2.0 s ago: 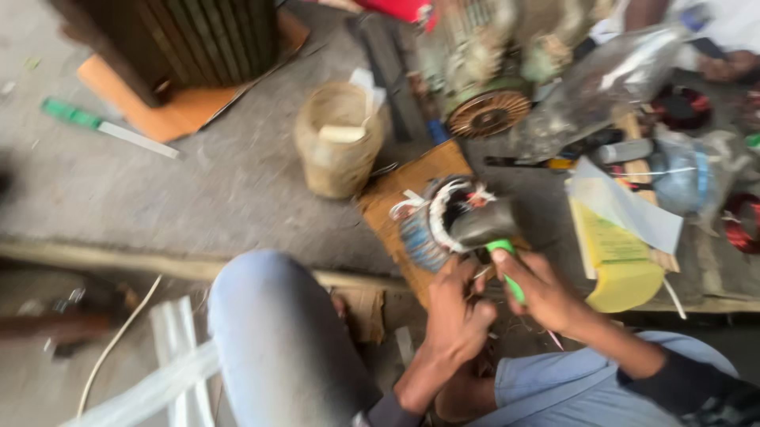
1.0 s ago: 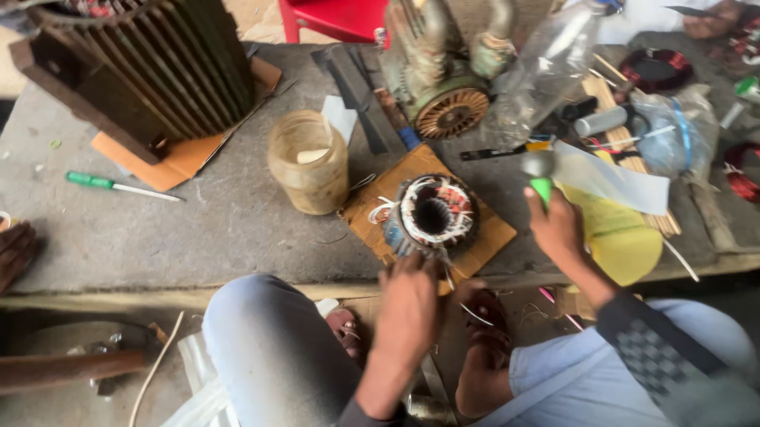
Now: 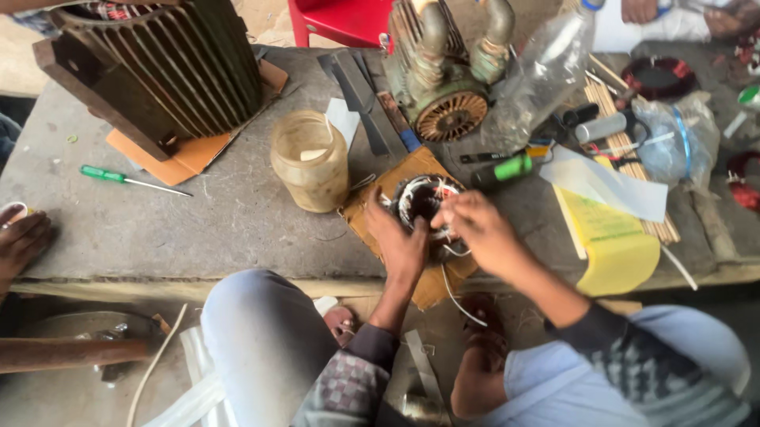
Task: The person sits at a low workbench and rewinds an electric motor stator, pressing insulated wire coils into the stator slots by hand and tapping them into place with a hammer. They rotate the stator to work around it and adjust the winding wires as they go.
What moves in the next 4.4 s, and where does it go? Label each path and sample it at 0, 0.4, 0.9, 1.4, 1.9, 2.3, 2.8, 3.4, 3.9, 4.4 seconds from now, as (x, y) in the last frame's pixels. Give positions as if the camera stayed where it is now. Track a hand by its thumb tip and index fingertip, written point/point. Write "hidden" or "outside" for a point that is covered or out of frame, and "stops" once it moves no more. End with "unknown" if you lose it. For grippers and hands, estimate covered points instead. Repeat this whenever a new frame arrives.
small blue motor stator with windings: (427, 213) (427, 212) (425, 216) (424, 211) (418, 209) (426, 201) stops
white lacing string: (452, 243) (440, 246) (434, 231) (436, 219) (424, 208) (434, 238) (433, 219) (440, 212) stops
left hand: (424, 215)/(378, 187) (412, 216)/(382, 170) (421, 227)/(394, 173) (435, 211)/(415, 169) (415, 203)/(402, 155) (421, 222)/(387, 181) (432, 223)/(391, 186) stops
right hand: (446, 209)/(436, 220) (436, 195)/(449, 218) (416, 196)/(441, 214) (415, 175)/(435, 198) (406, 147)/(418, 174) (403, 286)/(417, 290) (429, 209)/(430, 205) (429, 198)/(446, 193) (435, 197)/(439, 167) (440, 202)/(442, 191)

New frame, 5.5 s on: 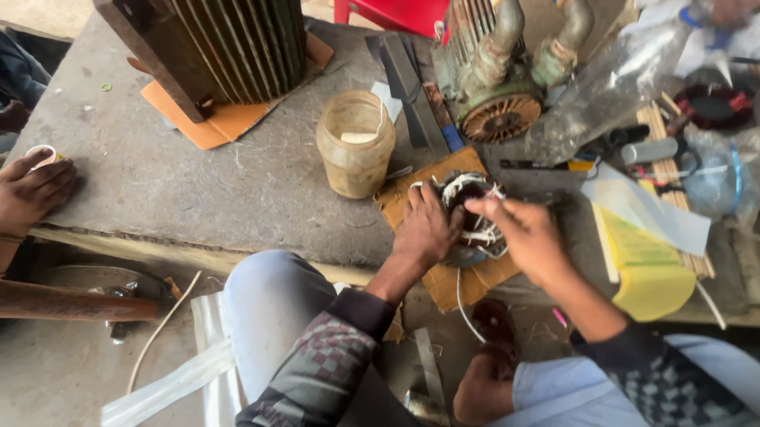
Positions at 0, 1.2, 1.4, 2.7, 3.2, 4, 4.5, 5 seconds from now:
white lacing string: (481, 235) (477, 239) (475, 238) (472, 264) (491, 239) (491, 231) (484, 229) (493, 216)
left hand: (461, 212)/(425, 185) (473, 228)/(454, 181) (468, 227)/(448, 182) (481, 247)/(431, 193) (482, 250)/(431, 197) (481, 251)/(433, 198) (480, 251)/(431, 196) (484, 244)/(430, 192)
right hand: (493, 198)/(475, 207) (463, 189)/(488, 213) (460, 191)/(490, 214) (496, 287)/(503, 257) (481, 237)/(502, 226) (502, 220)/(498, 193) (477, 211)/(477, 199) (505, 189)/(505, 173)

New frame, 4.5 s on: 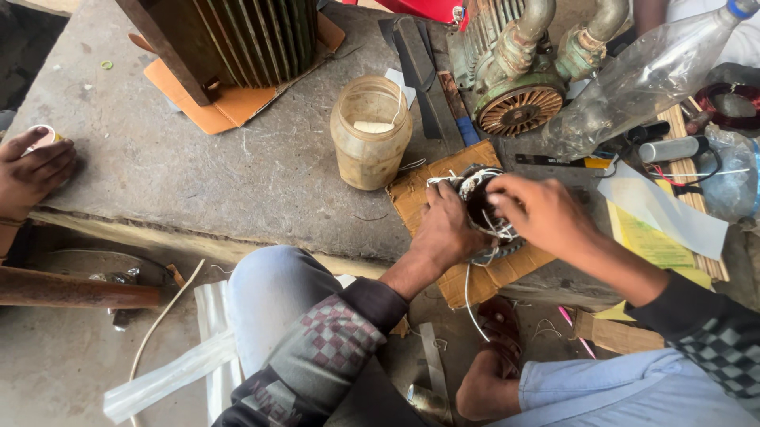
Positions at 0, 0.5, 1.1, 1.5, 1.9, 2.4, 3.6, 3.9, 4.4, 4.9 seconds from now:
white lacing string: (498, 225) (511, 212) (491, 244) (481, 247) (482, 240) (516, 223) (506, 235) (493, 242) (488, 258) (493, 242)
left hand: (493, 247)/(443, 190) (497, 240)/(443, 185) (488, 242)/(441, 181) (488, 244)/(436, 181) (486, 246)/(436, 183) (493, 242)/(439, 183) (488, 214)/(457, 170) (492, 232)/(460, 155) (466, 223)/(467, 186) (466, 237)/(444, 172)
right hand: (492, 206)/(491, 194) (525, 184)/(525, 168) (488, 246)/(496, 244) (496, 248)/(501, 245) (493, 253)/(500, 237) (541, 230)/(544, 222) (501, 178)/(516, 205) (495, 190)/(515, 219) (472, 205)/(499, 229) (466, 266)/(492, 283)

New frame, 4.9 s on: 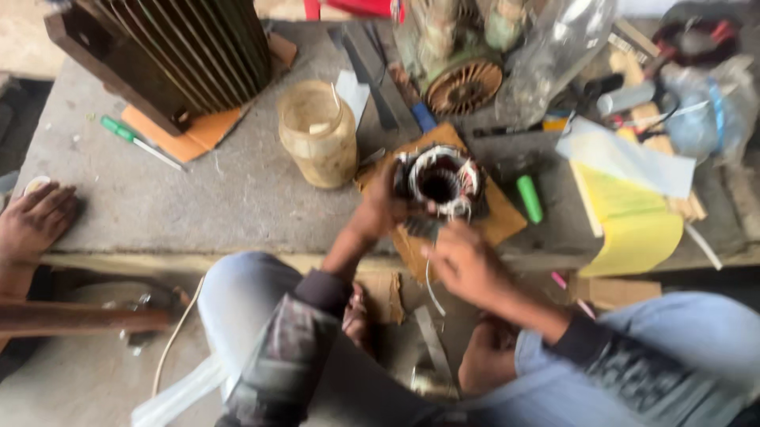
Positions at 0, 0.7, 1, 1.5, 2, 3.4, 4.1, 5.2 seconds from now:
white lacing string: (455, 216) (456, 235) (462, 212) (455, 227) (465, 213) (482, 200) (476, 196) (460, 221)
left hand: (430, 215)/(403, 159) (455, 216)/(400, 157) (456, 219)/(400, 161) (451, 217)/(403, 157) (455, 216)/(403, 157) (437, 188)/(409, 160) (437, 172)/(409, 155) (458, 203)/(420, 146)
right hand: (424, 241)/(451, 253) (421, 314)/(438, 287) (453, 215)/(459, 207) (463, 208)/(487, 197) (467, 185)/(463, 177) (509, 187)/(502, 214) (480, 143)/(462, 166) (446, 154)/(463, 180)

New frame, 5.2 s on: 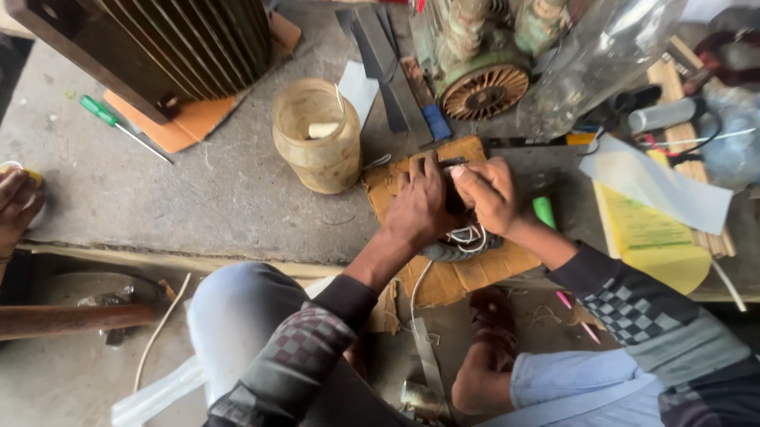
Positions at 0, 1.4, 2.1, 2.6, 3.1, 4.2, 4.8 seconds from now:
hammer with green handle: (540, 203) (547, 187) (503, 183) (495, 209) (533, 181) (512, 236) (492, 222)
white lacing string: (467, 236) hidden (499, 289) (500, 284) (490, 250) stops
left hand: (467, 220)/(430, 153) (520, 267)/(486, 226) (537, 300)/(489, 266) (537, 313)/(495, 277) (515, 300)/(497, 276) (503, 298)/(495, 277) (508, 301)/(496, 274)
right hand: (459, 169)/(475, 198) (534, 186)/(553, 166) (517, 161)/(514, 203) (504, 195)/(507, 227) (523, 229)/(525, 237) (517, 265)/(525, 265) (494, 211)/(497, 250)

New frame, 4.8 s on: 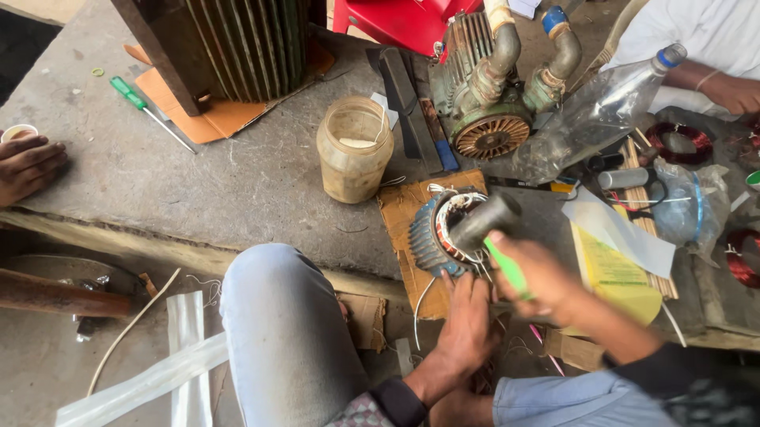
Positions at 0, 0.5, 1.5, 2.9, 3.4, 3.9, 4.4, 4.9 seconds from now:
hammer with green handle: (496, 243) (496, 242) (536, 233) stops
white lacing string: (484, 272) (484, 272) (469, 299) (473, 257) (464, 263) (466, 265) (461, 298) (474, 260)
left hand: (499, 319)/(493, 292) (493, 320)/(492, 295) (463, 357)/(464, 338) (457, 248)/(434, 195) (446, 243)/(434, 204) (458, 258)/(440, 188) (465, 264)/(445, 192) (471, 261)/(448, 191)
right hand: (497, 235)/(496, 270) (502, 228)/(507, 263) (466, 258)/(460, 270) (452, 207)/(479, 222) (445, 217)/(473, 234) (442, 305)/(460, 312) (449, 400)/(450, 362) (486, 249)/(488, 245)

